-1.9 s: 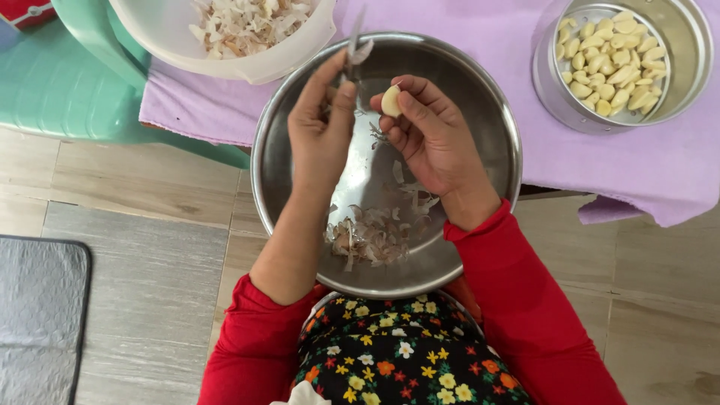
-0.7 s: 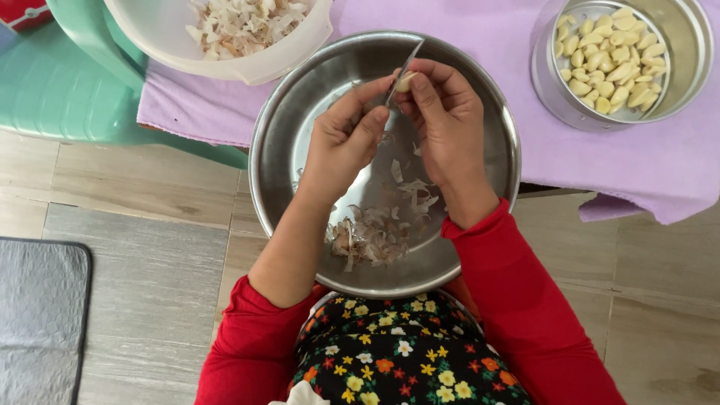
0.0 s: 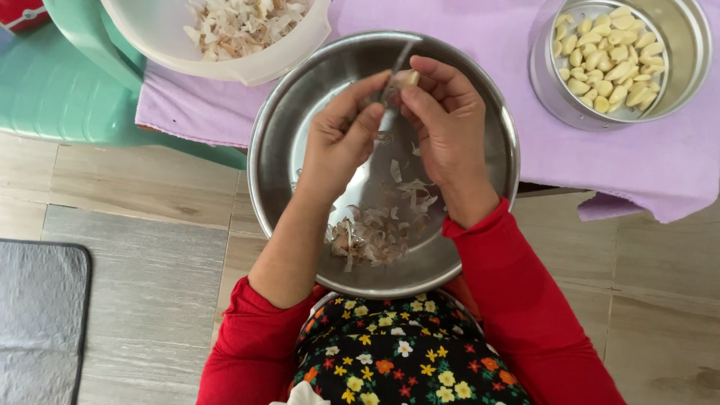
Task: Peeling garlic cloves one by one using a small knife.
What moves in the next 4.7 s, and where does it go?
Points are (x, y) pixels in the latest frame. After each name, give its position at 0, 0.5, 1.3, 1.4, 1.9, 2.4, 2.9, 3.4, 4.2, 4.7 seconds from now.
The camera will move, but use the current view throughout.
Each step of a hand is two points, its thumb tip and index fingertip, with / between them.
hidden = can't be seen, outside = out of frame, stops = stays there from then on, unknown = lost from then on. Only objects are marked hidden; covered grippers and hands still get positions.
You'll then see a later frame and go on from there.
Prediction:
small knife with green handle: (389, 88) (365, 73) (398, 96) (398, 96) (391, 90) (395, 92) (372, 83) (397, 97) (391, 93) (387, 91)
plump garlic clove: (408, 80) (395, 91) (402, 83) (402, 84) (401, 87) (403, 88) (403, 83) (401, 81) (405, 90) (400, 84)
left hand: (380, 108)/(388, 77) (362, 97)/(364, 62) (389, 117)/(391, 76) (390, 118)/(392, 76) (384, 112)/(391, 79) (388, 116)/(396, 76) (369, 103)/(373, 66) (389, 118)/(390, 76) (384, 114)/(389, 81) (377, 112)/(388, 79)
right hand: (406, 90)/(414, 63) (392, 104)/(395, 73) (395, 98)/(402, 70) (397, 99)/(403, 71) (390, 99)/(403, 74) (392, 99)/(403, 70) (398, 96)/(403, 67) (397, 95)/(398, 66) stops

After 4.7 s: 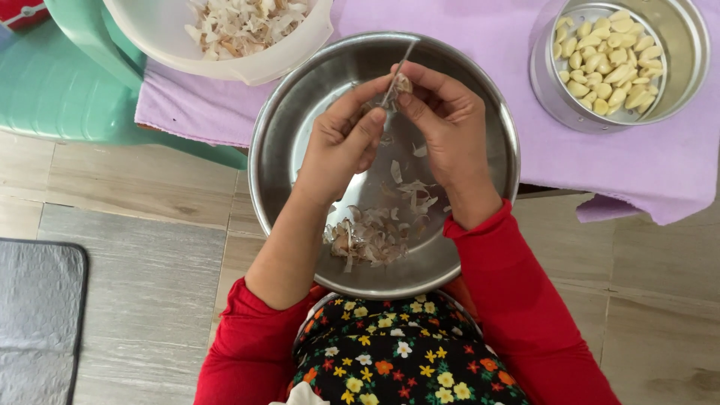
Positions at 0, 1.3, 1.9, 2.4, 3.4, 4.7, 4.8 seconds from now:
small knife with green handle: (389, 91) (380, 98) (378, 95) (351, 101) (377, 87) (404, 111) (408, 111)
plump garlic clove: (403, 84) (403, 82) (416, 73) (409, 70) hidden (439, 122) (427, 119)
left hand: (380, 113)/(391, 79) (378, 108)/(387, 76) (371, 104)/(380, 72) (347, 93)/(346, 55) (371, 101)/(374, 74) (414, 132)/(407, 81) (424, 142)/(409, 98)
right hand: (396, 97)/(400, 67) (397, 95)/(402, 63) (427, 72)/(416, 53) (445, 71)/(433, 54) (356, 240)/(336, 239) (447, 118)/(446, 60) (435, 115)/(430, 53)

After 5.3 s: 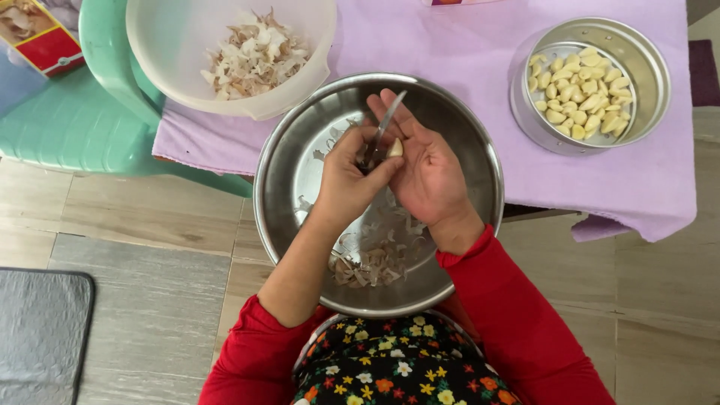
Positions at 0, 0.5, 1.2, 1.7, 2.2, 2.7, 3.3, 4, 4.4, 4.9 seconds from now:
small knife with green handle: (377, 135) (373, 132) (349, 132) (388, 92) (342, 115) (344, 117) (341, 114) (343, 115) (344, 115) (340, 95)
plump garlic clove: (395, 149) (390, 147) (438, 131) hidden hidden hidden hidden hidden hidden hidden
left hand: (401, 159)/(389, 140) (403, 159)/(386, 133) (372, 134)/(367, 130) (410, 100)/(408, 98) (361, 122)/(361, 127) (364, 125)/(363, 128) (361, 124)/(362, 126) (362, 128)/(365, 127) (362, 126)/(366, 128) (358, 110)/(360, 110)
right hand: (418, 129)/(388, 93) (400, 135)/(380, 111) (427, 135)/(429, 109) (613, 85)/(649, 46) (665, 76)/(649, 70) (618, 100)/(609, 101) (619, 92)/(616, 89) (570, 79)/(582, 88) (590, 66)/(592, 81) (399, 167)/(416, 169)

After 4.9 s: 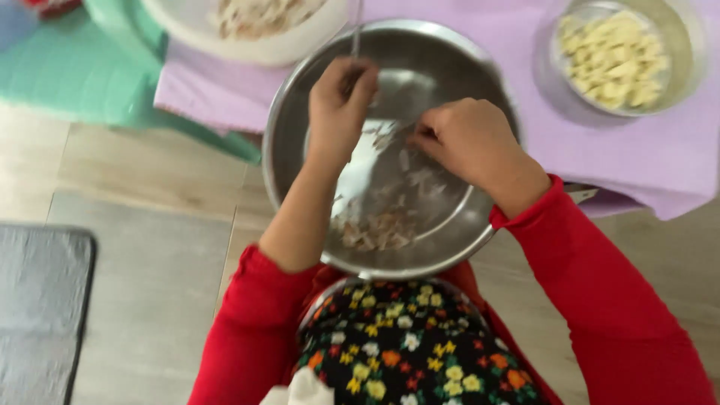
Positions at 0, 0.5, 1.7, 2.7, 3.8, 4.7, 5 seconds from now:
small knife with green handle: (354, 58) (341, 83) (363, 95) (381, 105) (329, 84) (340, 92) (340, 92)
left hand: (373, 75)/(374, 76) (357, 95)/(360, 95) (377, 113)/(366, 99) (370, 125)/(379, 108) (365, 92)/(366, 78) (372, 101)/(376, 96) (373, 97)/(378, 95)
right hand: (411, 140)/(427, 143) (373, 246)/(363, 243) (383, 105)/(383, 84) (380, 116)/(386, 111) (393, 104)/(390, 99) (390, 103)/(390, 88) (396, 96)/(384, 85)

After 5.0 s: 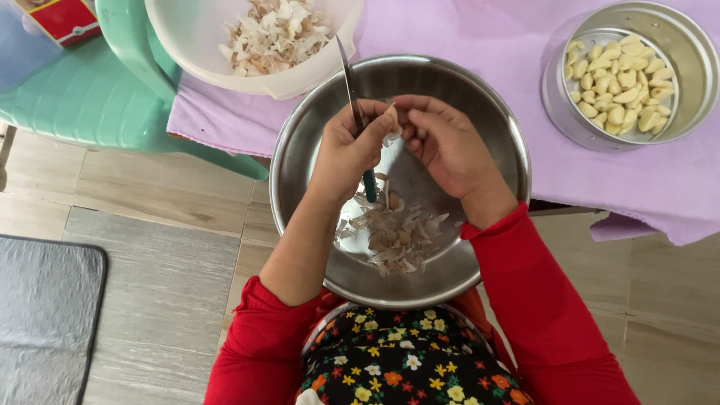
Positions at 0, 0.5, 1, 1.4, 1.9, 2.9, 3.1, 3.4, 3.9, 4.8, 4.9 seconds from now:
small knife with green handle: (356, 110) (358, 112) (418, 120) (418, 120) (420, 120) (419, 117) (420, 116) (416, 114) (404, 114) (400, 106) (418, 113)
slender garlic clove: (390, 117) (404, 111) (423, 99) (423, 100) (422, 102) (424, 99) (425, 99) (421, 98) stops
left hand: (388, 116)/(393, 113) (405, 125)/(392, 111) (410, 134)/(411, 105) (408, 133)/(417, 102) (408, 134)/(418, 107) (408, 129)/(417, 97) (408, 129)/(415, 99) (404, 126)/(414, 99) (395, 119)/(412, 100) (394, 125)/(396, 88) (404, 132)/(401, 91)
right hand: (411, 114)/(399, 102) (408, 108)/(399, 106) (429, 94)/(417, 91) (427, 97)/(414, 96) (421, 100)/(413, 104) (426, 93)/(415, 100) (424, 95)/(414, 100) (421, 98)/(414, 101) (435, 86)/(420, 89) (418, 101)/(415, 85) (416, 99)/(413, 83)

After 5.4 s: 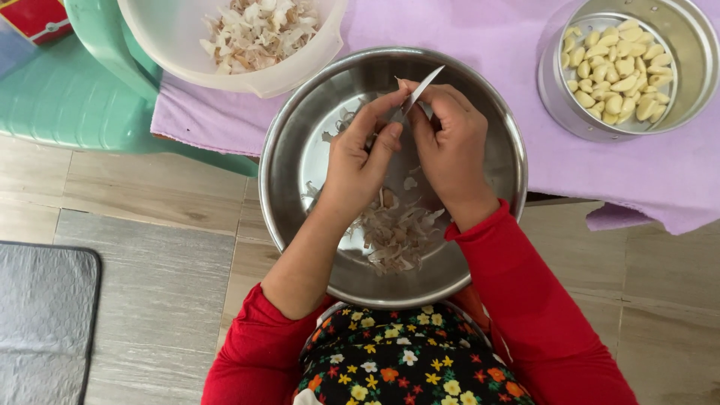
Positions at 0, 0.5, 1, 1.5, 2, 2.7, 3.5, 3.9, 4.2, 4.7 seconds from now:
small knife with green handle: (405, 109) (398, 105) (350, 105) (393, 100) (404, 113) (366, 117) (400, 108) (409, 116) stops
left hand: (393, 125)/(399, 94) (386, 118)/(394, 95) (349, 102)/(350, 71) (386, 125)/(386, 93) (396, 127)/(400, 100) (381, 115)/(387, 102) (393, 130)/(384, 92) (403, 137)/(398, 97) (402, 136)/(399, 99) (402, 135)/(402, 103)
right hand: (408, 95)/(399, 90) (402, 98)/(398, 93) (409, 96)/(405, 81) (407, 98)/(401, 80) (413, 101)/(399, 89) (397, 103)/(393, 87) (396, 108)/(394, 82) (408, 108)/(397, 84) stops

